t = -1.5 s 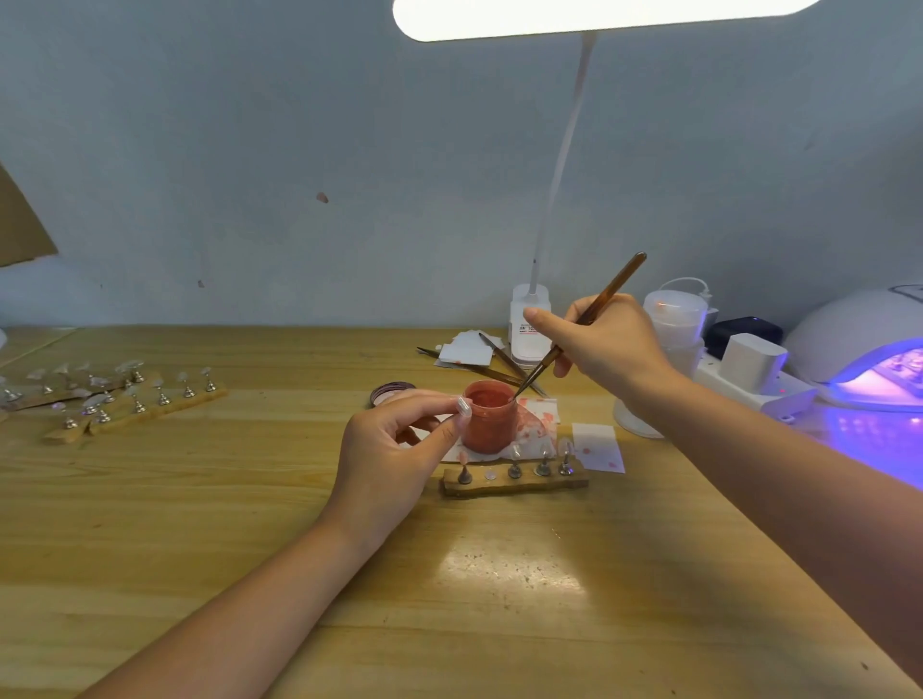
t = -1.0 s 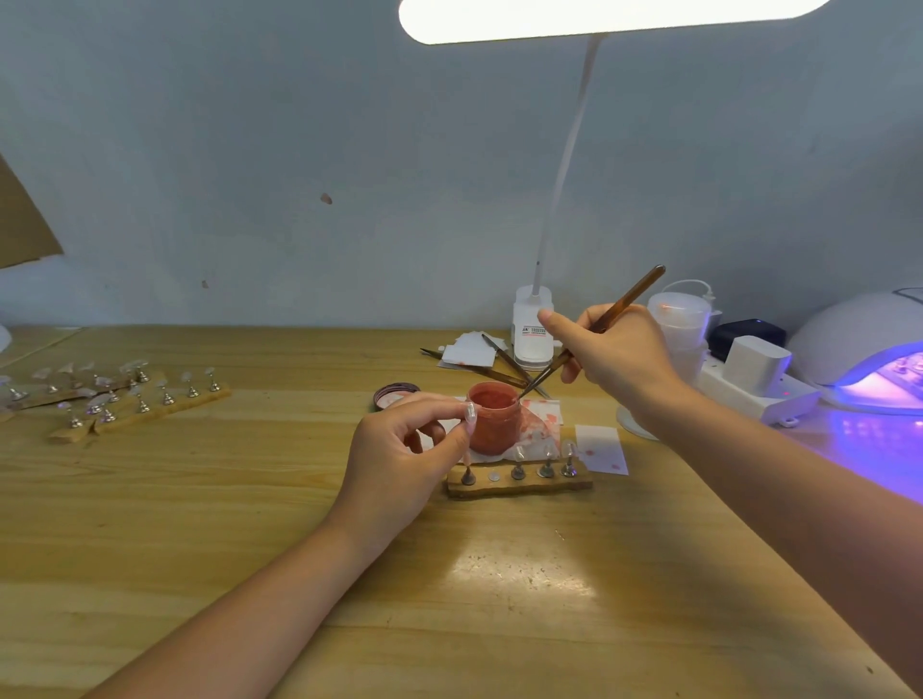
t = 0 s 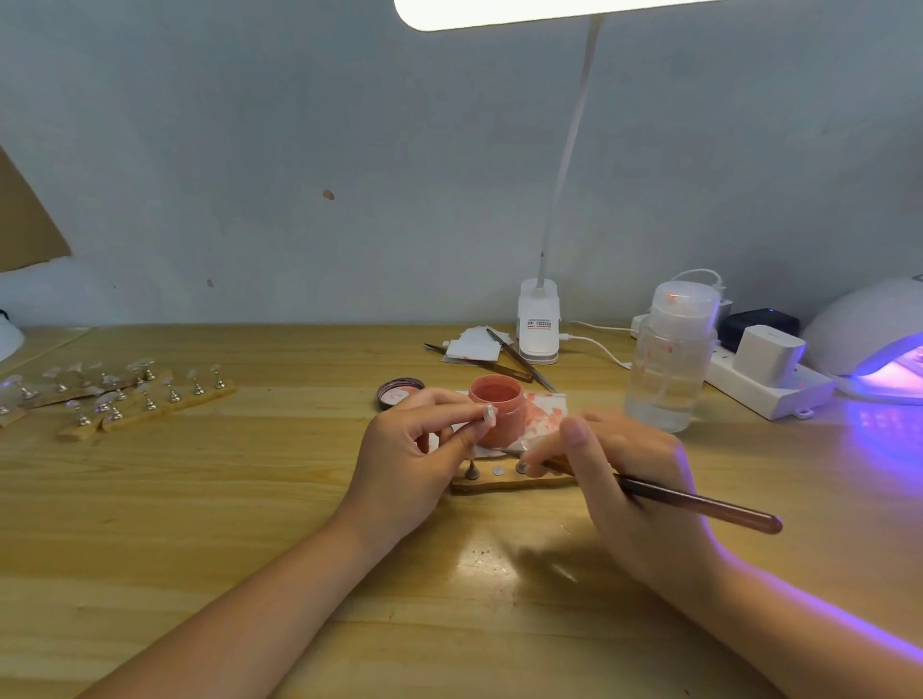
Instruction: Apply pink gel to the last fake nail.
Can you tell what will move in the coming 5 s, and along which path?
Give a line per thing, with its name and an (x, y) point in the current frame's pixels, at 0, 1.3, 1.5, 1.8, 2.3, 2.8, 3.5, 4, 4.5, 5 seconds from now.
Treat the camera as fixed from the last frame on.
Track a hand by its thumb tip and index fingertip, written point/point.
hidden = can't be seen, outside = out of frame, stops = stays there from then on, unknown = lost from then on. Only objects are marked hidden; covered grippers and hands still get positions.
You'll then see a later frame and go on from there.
brown-handled nail brush: (645, 490) (649, 485) (637, 484) (642, 481) (634, 478) (631, 479) (643, 482) (634, 482) stops
left hand: (487, 424)/(501, 400) (484, 426)/(498, 401) (485, 428)/(496, 397) (491, 425)/(495, 391) (490, 422)/(501, 398) (488, 421)/(503, 408) (489, 425)/(508, 408) stops

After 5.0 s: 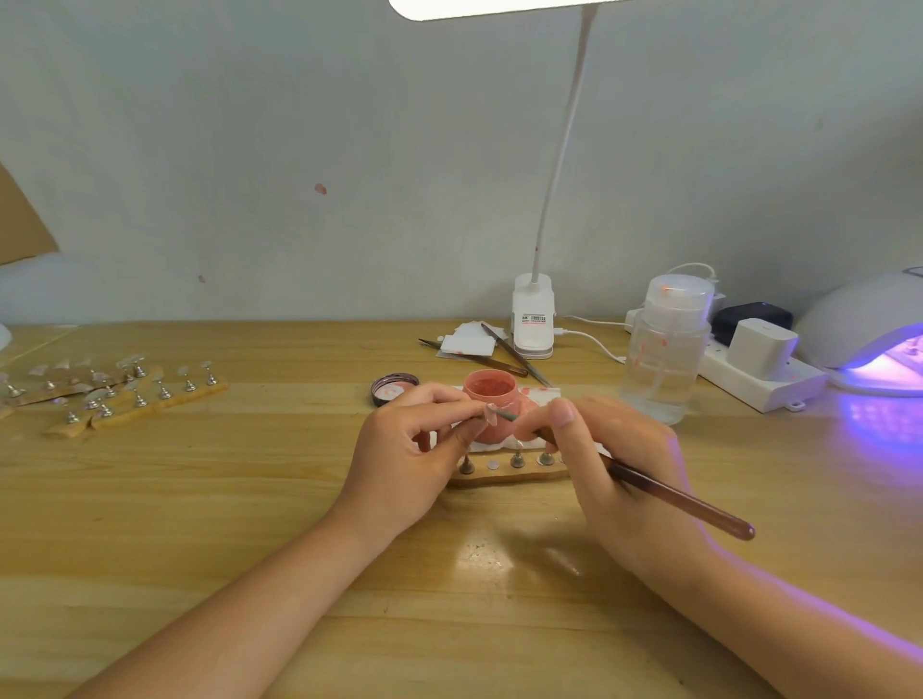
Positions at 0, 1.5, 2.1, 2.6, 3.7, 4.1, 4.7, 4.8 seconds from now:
brown-handled nail brush: (622, 471) (640, 466) (624, 478) (637, 479) (638, 472) (650, 466) (649, 463) (635, 462)
left hand: (490, 417)/(507, 403) (489, 414)/(490, 408) (490, 416)/(486, 414) (485, 418)/(482, 416) (491, 418)/(508, 404) (493, 423)/(510, 409) stops
right hand: (561, 398)/(513, 431) (575, 394)/(529, 411) (555, 403)/(510, 434) (564, 404)/(513, 450) (572, 397)/(518, 442) (584, 388)/(525, 435) (585, 383)/(526, 430) (576, 386)/(520, 433)

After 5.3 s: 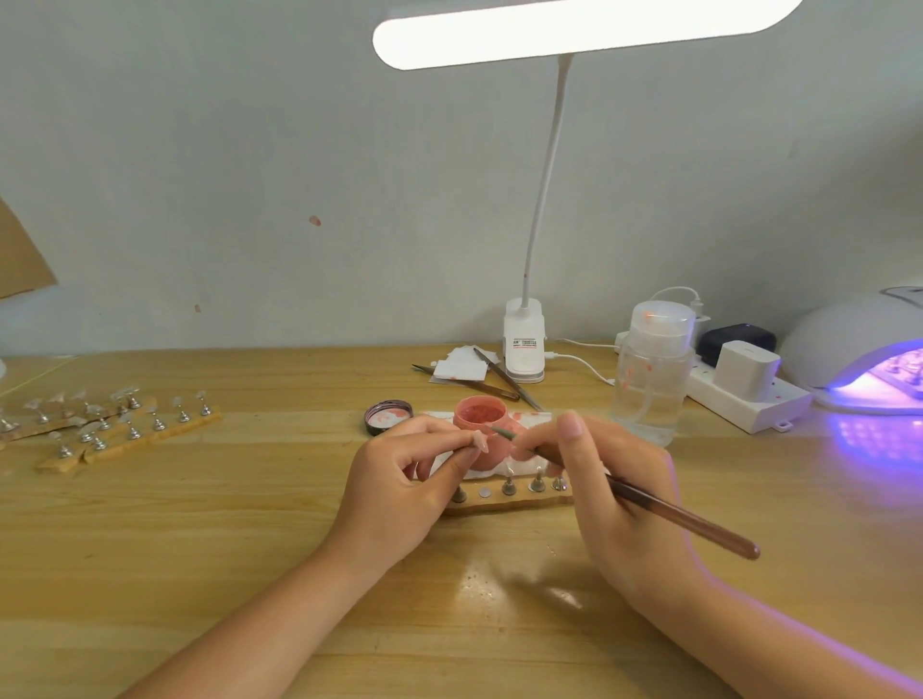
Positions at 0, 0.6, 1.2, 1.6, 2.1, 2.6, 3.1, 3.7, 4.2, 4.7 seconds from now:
brown-handled nail brush: (622, 489) (646, 491) (600, 470) (574, 483) (562, 488) (560, 497) (563, 494) (647, 402) (520, 349) (545, 339)
fake nail on a metal peg: (480, 442) (481, 446) (485, 469) (485, 479) hidden hidden hidden (482, 485) stops
fake nail on a metal peg: (509, 483) (509, 483) (509, 483) (509, 483) (508, 481) (507, 479) (495, 464) (471, 432) (465, 425) (463, 425)
left hand: (483, 449)/(497, 438) (482, 453)/(493, 435) (495, 479)/(499, 471) (497, 487)/(496, 478) (496, 491)/(495, 481) (497, 494)/(494, 469) (506, 478)/(491, 463) (478, 442)/(485, 423) (467, 440)/(474, 425) (464, 437)/(471, 429)
right hand: (562, 412)/(508, 456) (587, 410)/(529, 457) (533, 417)/(528, 410) (499, 446)/(501, 440) (495, 487)/(502, 457) (497, 494)/(504, 463) (481, 482)/(504, 447) (605, 348)/(540, 349) (456, 354)/(505, 377) (496, 326)/(528, 360)

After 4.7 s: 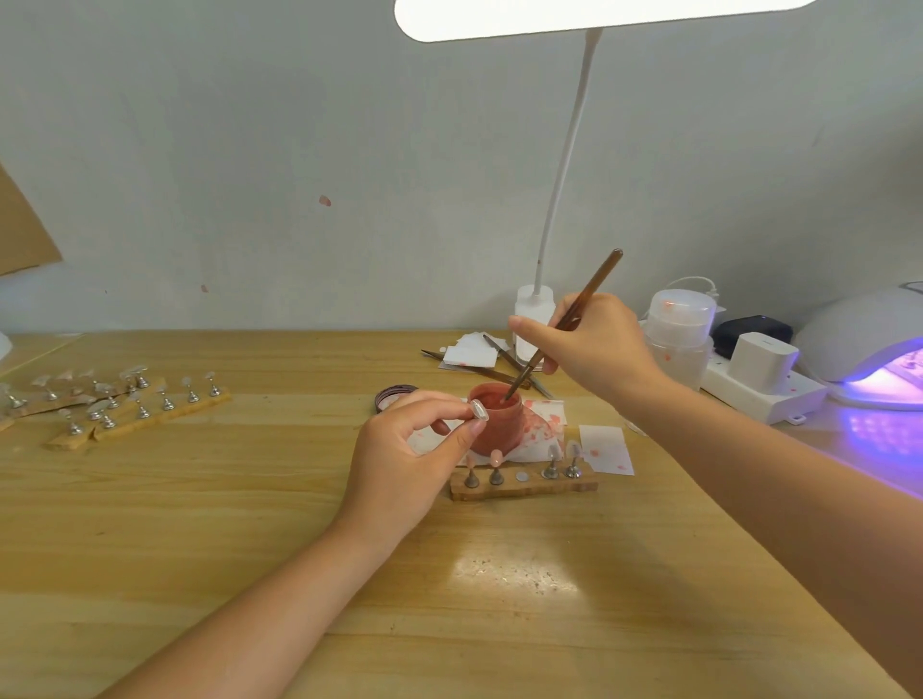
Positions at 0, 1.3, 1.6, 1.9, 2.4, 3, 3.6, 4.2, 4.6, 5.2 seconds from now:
brown-handled nail brush: (562, 326) (655, 420) (669, 492) (645, 508) (639, 499) (634, 499) (634, 502) (648, 504) (643, 504) (624, 499)
fake nail on a metal peg: (479, 411) (493, 423) (497, 426) stops
left hand: (479, 423)/(487, 415) (489, 436)/(503, 417) (492, 437)/(504, 409) (494, 433)/(505, 417) (490, 434)/(506, 415) stops
right hand: (512, 311)/(544, 347) (580, 362)/(551, 374) (596, 406)/(547, 440) (559, 424)/(523, 453) (585, 420)/(527, 445) (581, 422)/(523, 451) (577, 429)/(520, 455) (584, 425)/(526, 459) (578, 424)/(529, 454) (563, 430)/(521, 448)

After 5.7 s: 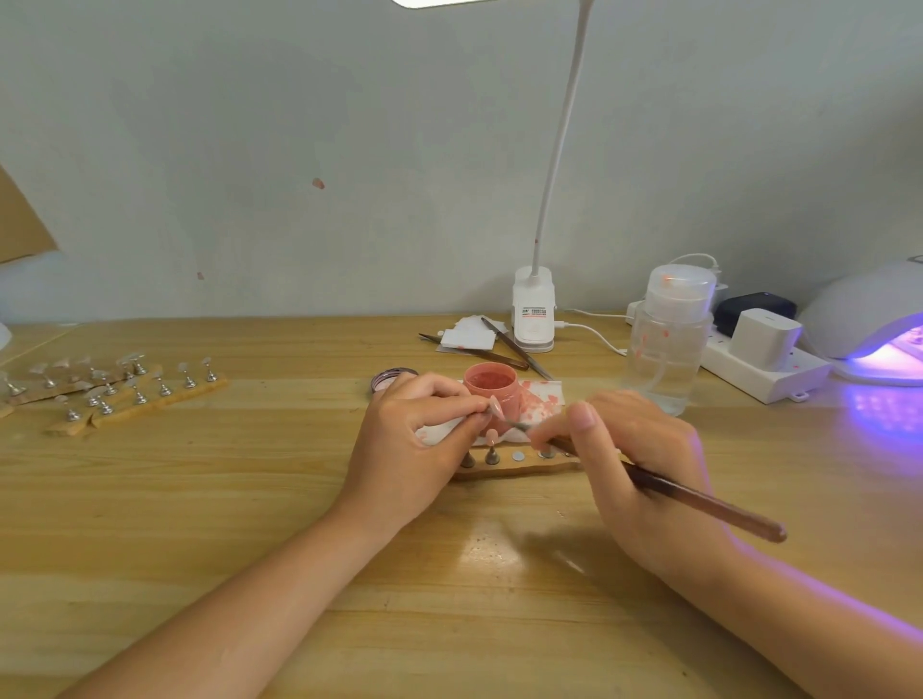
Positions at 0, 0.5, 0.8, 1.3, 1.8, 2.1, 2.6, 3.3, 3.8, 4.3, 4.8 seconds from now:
brown-handled nail brush: (643, 478) (647, 474) (650, 468) (639, 476) (627, 484) (632, 483) (613, 475) (643, 479) (624, 493) (617, 502) (624, 515)
left hand: (487, 413)/(501, 392) (498, 409)/(507, 392) (494, 410)/(505, 397) (496, 410)/(494, 409) (489, 412)/(493, 406) (488, 414)/(493, 408) (488, 410)/(492, 409) (491, 407)/(492, 406) (490, 406)/(491, 406) (489, 406)/(491, 403) (484, 410)/(486, 410)
right hand: (577, 393)/(523, 427) (581, 394)/(524, 433) (580, 396)/(530, 446) (587, 393)/(529, 415) (566, 405)/(514, 437) (574, 404)/(516, 445) (556, 404)/(504, 421) (589, 396)/(529, 422) (559, 429)/(518, 445) (548, 430)/(518, 447) (556, 424)/(517, 464)

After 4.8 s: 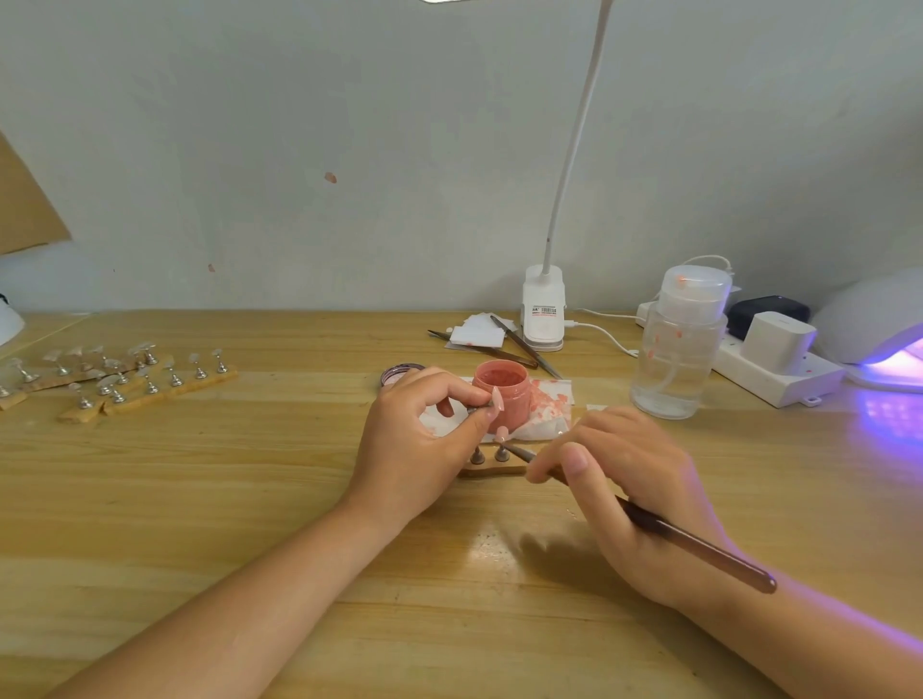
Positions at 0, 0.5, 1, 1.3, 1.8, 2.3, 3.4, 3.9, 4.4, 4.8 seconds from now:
brown-handled nail brush: (636, 515) (625, 493) (621, 483) (623, 486) (633, 493) (638, 504) (629, 481) (638, 503) (640, 479) (617, 481)
left hand: (494, 407)/(497, 407) (494, 405)/(497, 403) (497, 403)/(496, 407) (495, 407)/(497, 405) (497, 410)/(499, 408) (496, 406)/(498, 406) (503, 404)/(501, 407) (504, 399)/(503, 403) (499, 397)/(514, 382) (492, 401)/(507, 386)
right hand: (569, 422)/(527, 461) (574, 416)/(527, 445) (580, 414)/(528, 434) (575, 413)/(525, 435) (580, 414)/(529, 437) (579, 416)/(529, 458) (579, 411)/(528, 432) (582, 414)/(527, 459) (593, 405)/(542, 425) (565, 415)/(522, 428)

